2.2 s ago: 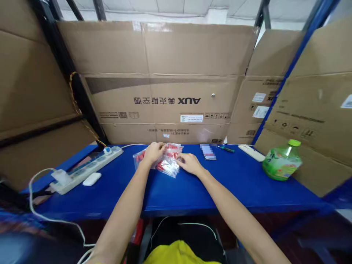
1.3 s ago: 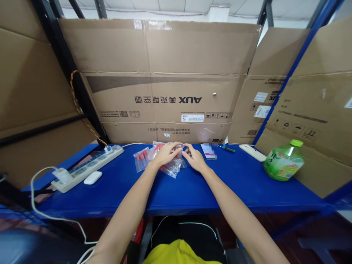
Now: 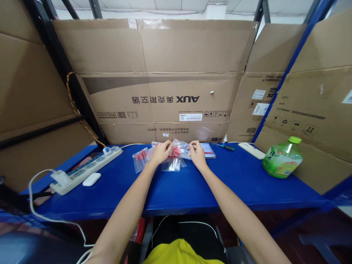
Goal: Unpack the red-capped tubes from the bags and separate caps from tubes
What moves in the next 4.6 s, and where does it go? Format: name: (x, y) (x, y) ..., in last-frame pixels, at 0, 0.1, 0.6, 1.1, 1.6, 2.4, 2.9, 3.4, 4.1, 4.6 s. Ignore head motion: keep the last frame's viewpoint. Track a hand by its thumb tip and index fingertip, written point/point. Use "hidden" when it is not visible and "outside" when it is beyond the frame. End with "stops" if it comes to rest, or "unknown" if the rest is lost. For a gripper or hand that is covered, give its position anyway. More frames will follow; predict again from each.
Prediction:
clear zip bag: (180, 150) (180, 148) (182, 150) (181, 152) (182, 154) (186, 147) (189, 149) (186, 150) (184, 143) (180, 143)
bunch of red-capped tubes: (179, 152) (178, 150) hidden hidden hidden (187, 151) (190, 152) (188, 154) (186, 149) (181, 148)
left hand: (173, 145)/(173, 148) (173, 143)/(172, 147) (181, 144)/(179, 147) (183, 145)/(181, 150) (185, 149)/(183, 153) (183, 151)/(182, 154) (186, 159)/(184, 157) (179, 162)/(179, 161) (180, 141)/(179, 142) (175, 138)/(173, 137)
right hand: (190, 145)/(190, 146) (190, 147)/(189, 145) (181, 150)/(183, 149) (183, 149)/(185, 151) (185, 149)/(186, 153) (188, 151)/(187, 146) (192, 149)/(187, 148) (190, 151)/(186, 149) (189, 143)/(189, 142) (187, 146)/(184, 147)

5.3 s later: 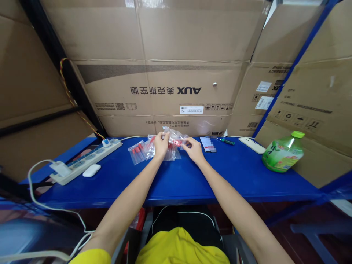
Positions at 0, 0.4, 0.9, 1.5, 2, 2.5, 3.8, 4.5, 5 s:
bunch of red-capped tubes: (177, 142) (177, 143) (177, 143) (178, 142) (179, 141) (181, 141) (187, 143) (189, 148) (188, 149)
left hand: (169, 132)/(168, 137) (168, 133)/(168, 138) (173, 133)/(171, 138) (175, 134)/(171, 136) (176, 134)/(170, 138) (176, 133)/(170, 138) (169, 134)/(167, 137) unknown
right hand: (181, 144)/(181, 143) (179, 149)/(177, 140) (180, 148)/(179, 142) (181, 146)/(181, 139) (181, 145)/(183, 135) (181, 146)/(182, 136) (184, 145)/(185, 142) (190, 150)/(189, 147) (192, 146)/(191, 145)

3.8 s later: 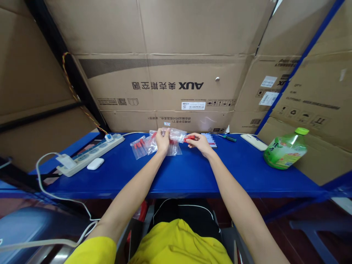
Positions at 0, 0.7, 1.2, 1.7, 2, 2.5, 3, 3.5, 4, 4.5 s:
clear zip bag: (175, 135) (173, 133) (172, 132) (179, 129) (182, 129) (182, 141) (180, 149) (179, 151) stops
bunch of red-capped tubes: (188, 137) (190, 143) (189, 144) (194, 144) stops
right hand: (186, 141)/(186, 137) (192, 146)/(190, 143) (193, 142)/(192, 141) (189, 133)/(189, 137) (193, 132)/(194, 134) (191, 132)/(192, 136) (186, 138)/(187, 140) (184, 140)/(186, 142) (184, 140)/(187, 143) (184, 139)/(185, 138)

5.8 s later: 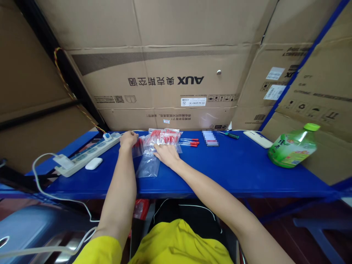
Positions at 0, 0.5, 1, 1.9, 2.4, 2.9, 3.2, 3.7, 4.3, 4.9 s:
clear zip bag: (149, 162) (144, 166) (138, 166) stops
clear zip bag: (139, 145) (144, 140) (152, 131) (175, 130) (175, 138) (176, 138) (178, 138) (182, 138) (177, 137) (177, 128)
bunch of red-capped tubes: (138, 144) (143, 137) (151, 127) (175, 131) hidden hidden hidden (182, 137) (178, 137) (181, 129)
right hand: (155, 154)/(155, 147) (152, 157)/(151, 157) (166, 139)/(165, 137) (180, 129)/(182, 132) (174, 137)/(178, 140) (177, 134)/(180, 137) (181, 135)/(182, 140) (187, 136)/(188, 138) (178, 139)/(173, 133) (183, 130)/(185, 123)

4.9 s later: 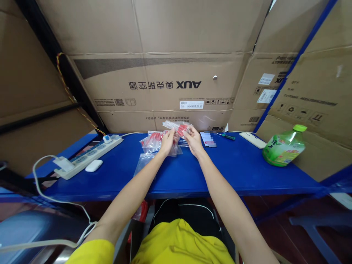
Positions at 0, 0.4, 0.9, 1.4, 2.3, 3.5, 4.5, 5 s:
clear zip bag: (177, 130) (174, 130) (174, 131) (174, 131) (159, 126) (167, 130) (174, 129) (178, 126)
bunch of red-capped tubes: (180, 131) (178, 132) (179, 134) (183, 134) (183, 130) (187, 140) stops
left hand: (174, 128)/(177, 135) (174, 129)/(173, 130) (174, 132)/(173, 128) (180, 133)/(177, 129) (151, 125)/(153, 126) (157, 126)/(157, 128) (167, 126)/(165, 127) (171, 128)/(168, 129)
right hand: (182, 132)/(184, 125) (181, 135)/(183, 130) (179, 139)/(181, 132) (180, 137)/(182, 133) (187, 133)/(188, 129) (192, 142)/(188, 140) (183, 132)/(184, 132) (189, 128)/(188, 128)

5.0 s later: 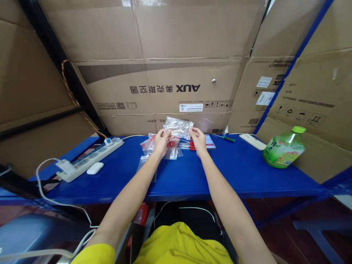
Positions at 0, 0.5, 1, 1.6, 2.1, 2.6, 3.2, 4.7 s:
clear zip bag: (179, 128) (176, 134) (175, 146) (176, 151) (174, 150) (172, 149) (159, 152) (155, 164)
left hand: (172, 130)/(169, 131) (166, 128)/(162, 124) (178, 136)/(178, 135) (179, 137)/(179, 140) (177, 134)/(177, 138) (172, 132)/(170, 137) (164, 136)/(161, 140) (163, 149)/(162, 150)
right hand: (189, 131)/(189, 131) (187, 133)/(187, 135) (185, 135)/(186, 138) (180, 140)/(182, 142) (179, 139)/(181, 142) (179, 137)/(179, 135) (171, 143)/(171, 139) (163, 148)/(166, 150)

